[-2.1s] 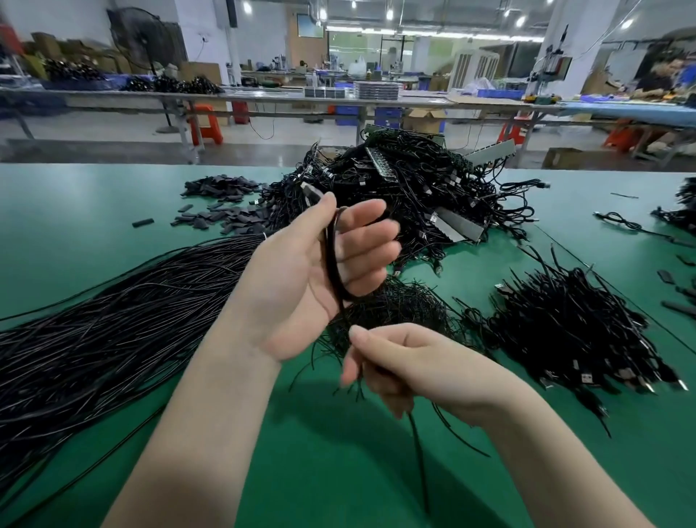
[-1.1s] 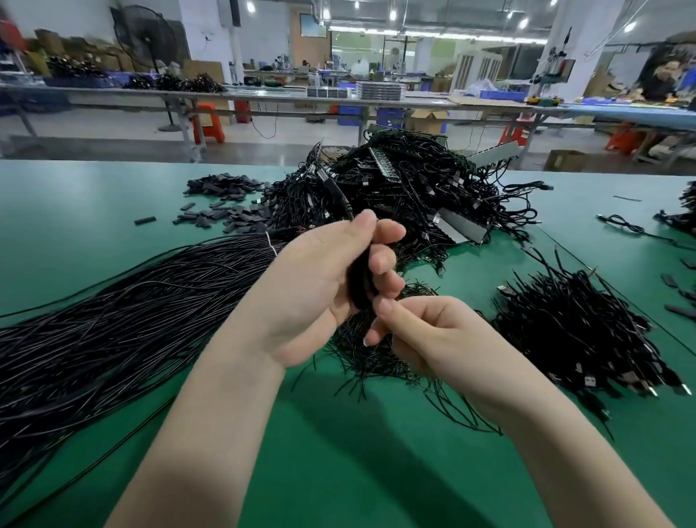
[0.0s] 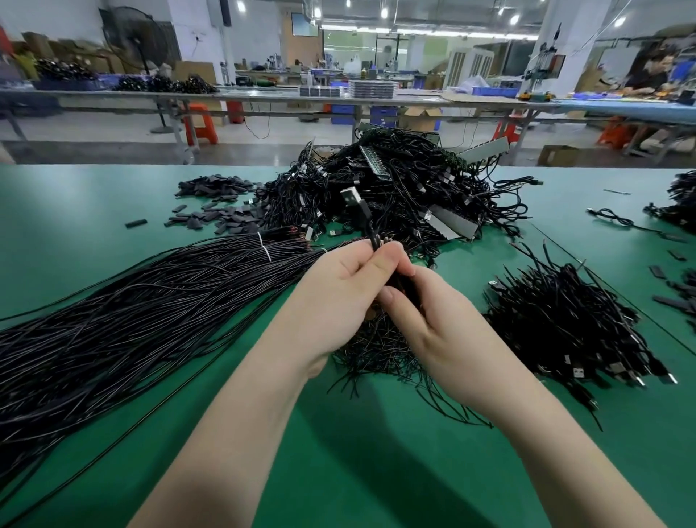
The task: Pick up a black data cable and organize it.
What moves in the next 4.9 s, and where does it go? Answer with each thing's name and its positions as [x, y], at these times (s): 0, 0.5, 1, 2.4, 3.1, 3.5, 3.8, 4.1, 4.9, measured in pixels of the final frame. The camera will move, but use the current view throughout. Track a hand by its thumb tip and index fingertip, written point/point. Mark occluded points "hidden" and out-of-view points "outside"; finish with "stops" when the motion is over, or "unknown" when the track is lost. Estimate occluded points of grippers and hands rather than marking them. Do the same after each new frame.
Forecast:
black USB data cable: [394, 278] [415, 287] [400, 345] [315, 232] [381, 247] [378, 245] [374, 244] [377, 243] [377, 257]
black twist tie: hidden hidden hidden [431, 274] [427, 235] [409, 242] [399, 240] [393, 240] [391, 250]
left hand: [398, 240]/[416, 274] [372, 262]/[358, 213] [416, 355]/[415, 339] [320, 228]/[335, 254] [382, 250]/[401, 276] [380, 247]/[392, 273] [378, 245]/[384, 274] [385, 244]/[389, 280] [391, 245]/[398, 265]
right hand: [379, 285]/[377, 284] [410, 287]/[415, 322] [396, 337]/[421, 366] [429, 273]/[430, 266] [421, 234]/[430, 235] [398, 244]/[395, 244] [398, 242]/[388, 243] [404, 241]/[395, 234] [402, 248]/[400, 244]

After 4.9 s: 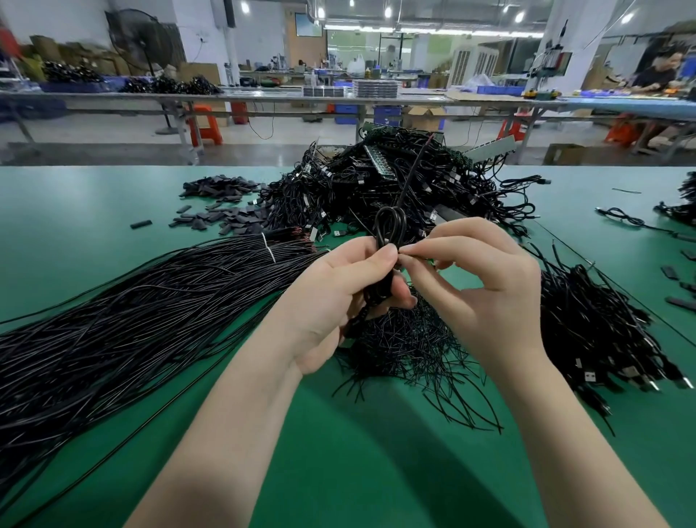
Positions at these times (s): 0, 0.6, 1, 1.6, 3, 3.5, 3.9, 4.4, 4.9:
black USB data cable: [384, 259] [390, 264] [378, 253] [378, 238] [372, 284] [369, 283] [370, 287] [369, 280] [369, 277]
black twist tie: [398, 251] [405, 257] [380, 257] [381, 248] [383, 280] [381, 271] [380, 274] [385, 271] [385, 270]
left hand: [397, 247]/[405, 267] [400, 254]/[400, 275] [375, 263]/[389, 265] [378, 241]/[391, 261] [384, 289]/[399, 279] [380, 268]/[399, 270] [391, 286]/[396, 272] [386, 277]/[393, 269] [387, 276]/[394, 265]
right hand: [409, 250]/[408, 245] [417, 257]/[412, 259] [386, 262]/[387, 223] [390, 256]/[390, 258] [394, 276]/[391, 276] [391, 270]/[388, 274] [392, 271]/[390, 269] [396, 270]/[393, 273] [388, 267]/[381, 277]

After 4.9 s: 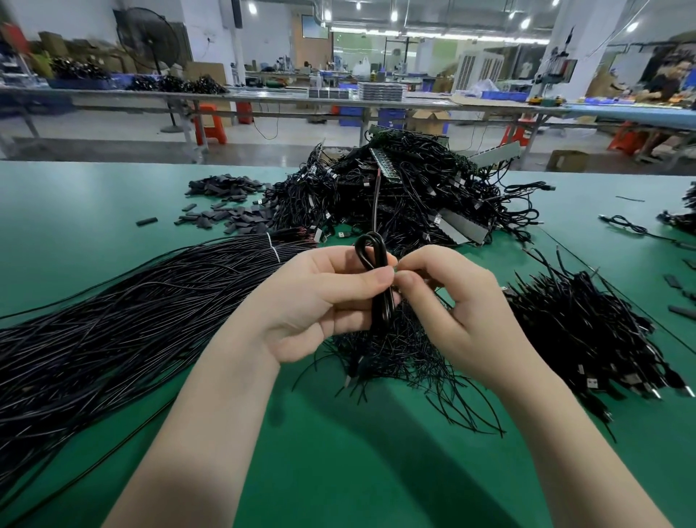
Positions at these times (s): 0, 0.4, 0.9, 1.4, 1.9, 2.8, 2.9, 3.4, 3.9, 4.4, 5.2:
black USB data cable: [380, 281] [380, 278] [390, 280] [405, 272] [426, 262] [424, 247] [434, 267] [414, 268] [406, 262] [387, 247] [397, 255]
black twist tie: [394, 273] [397, 272] [404, 268] [419, 263] [433, 250] [435, 248] [432, 251] [419, 263] [421, 252] [405, 245] [411, 250]
left hand: [397, 280]/[404, 269] [397, 276]/[404, 264] [402, 276]/[412, 264] [422, 275]/[429, 242] [400, 265]/[425, 232] [428, 269]/[438, 242] [414, 265]/[436, 242] [420, 267]/[428, 266] [409, 266]/[427, 243] [405, 245]/[396, 224] [408, 251]/[409, 237]
right hand: [397, 271]/[390, 281] [406, 274]/[405, 270] [408, 265]/[399, 288] [417, 258]/[428, 297] [433, 250]/[429, 275] [439, 245]/[451, 285] [431, 248]/[442, 279] [427, 253]/[433, 284] [421, 251]/[439, 285] [413, 250]/[412, 242] [415, 244]/[407, 256]

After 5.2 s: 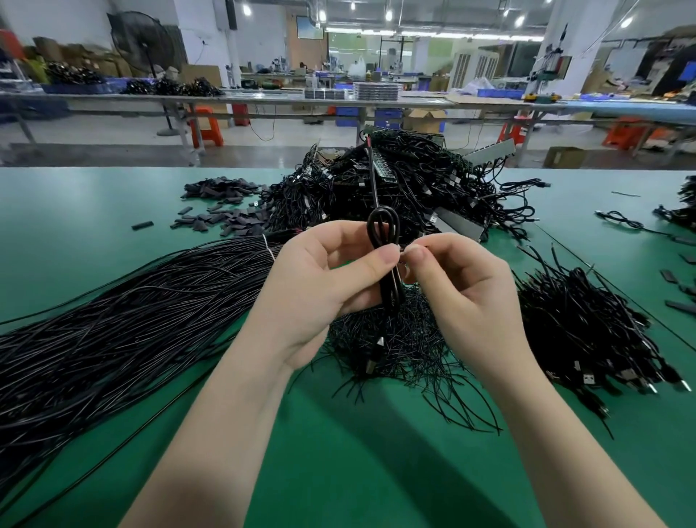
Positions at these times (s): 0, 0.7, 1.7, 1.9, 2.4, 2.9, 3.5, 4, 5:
black USB data cable: [388, 257] [398, 274] [389, 264] [391, 272] [387, 261] [531, 239] [592, 308] hidden hidden
black USB data cable: hidden hidden hidden hidden hidden hidden [184, 392] [248, 318] [275, 339]
left hand: [399, 253]/[400, 238] [410, 266]/[424, 256] [391, 258]/[398, 242] [392, 271]/[406, 251] [372, 281]/[386, 249] [355, 255]/[366, 229] [303, 334]/[319, 312] [266, 305]/[260, 304] [271, 334]/[275, 317]
right hand: [407, 245]/[399, 257] [414, 254]/[412, 286] [405, 252]/[399, 265] [410, 256]/[418, 286] [378, 266]/[358, 259] [531, 213]/[517, 216] [556, 277]/[573, 273] [469, 347]/[460, 336] [293, 338]/[301, 311]

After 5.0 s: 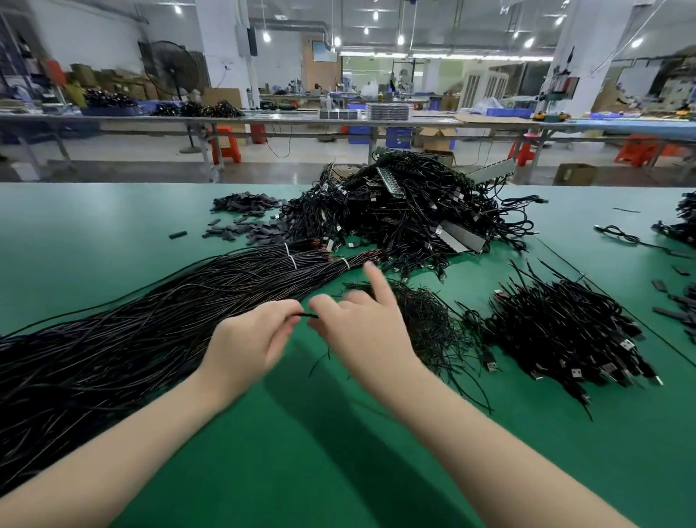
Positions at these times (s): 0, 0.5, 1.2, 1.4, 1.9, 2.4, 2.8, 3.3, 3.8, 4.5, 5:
black USB data cable: [306, 315] [308, 252] [423, 251] [418, 243] [386, 271] [358, 291] [366, 292] [383, 261] [376, 261] [385, 258] [388, 279]
left hand: [299, 317]/[301, 305] [203, 295]/[199, 304] [407, 260]/[431, 253] [405, 249]/[405, 246] [367, 244]/[385, 249] [367, 239]/[396, 257] [393, 253]/[404, 290] [382, 236]/[417, 243] [363, 217]/[401, 226] [388, 237]/[415, 238] [405, 250]/[409, 285]
right hand: [314, 324]/[321, 302] [525, 154]/[524, 163] [418, 252]/[423, 252] [421, 251]/[424, 270] [385, 286]/[379, 302] [359, 312]/[347, 328] [390, 319]/[430, 342] [392, 276]/[376, 294] [386, 306]/[380, 338] [419, 272]/[392, 285] [407, 304]/[444, 323]

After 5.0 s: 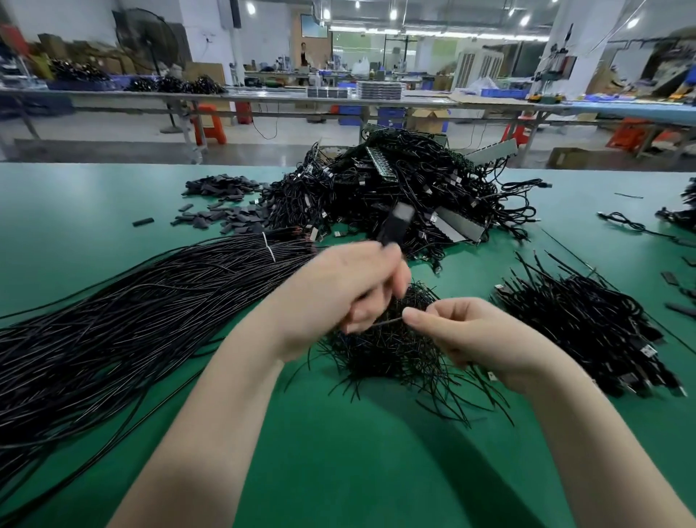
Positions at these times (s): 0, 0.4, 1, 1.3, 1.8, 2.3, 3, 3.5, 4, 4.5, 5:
black USB data cable: [375, 294] [379, 271] [348, 268] [375, 289] [401, 286] [422, 273] [399, 359] [330, 243] [310, 212] [380, 257] [408, 314]
black twist tie: hidden hidden hidden hidden hidden hidden hidden hidden [411, 332] [425, 285] [420, 299]
left hand: [399, 248]/[403, 294] [383, 232]/[416, 241] [355, 209]/[371, 232] [397, 237]/[408, 265] [415, 236]/[436, 270] [409, 237]/[431, 260] [424, 380]/[417, 361] [341, 244]/[345, 265] [308, 208]/[322, 237] [379, 258]/[382, 290] [413, 308]/[401, 335]
right hand: [400, 314]/[445, 335] [414, 270]/[386, 285] [362, 319]/[356, 300] [365, 292]/[370, 291] [365, 295]/[381, 283] [413, 266]/[412, 301] [402, 362]/[423, 385] [423, 303]/[422, 296] [412, 330]/[409, 323] [450, 280]/[427, 278] [435, 294]/[424, 301]

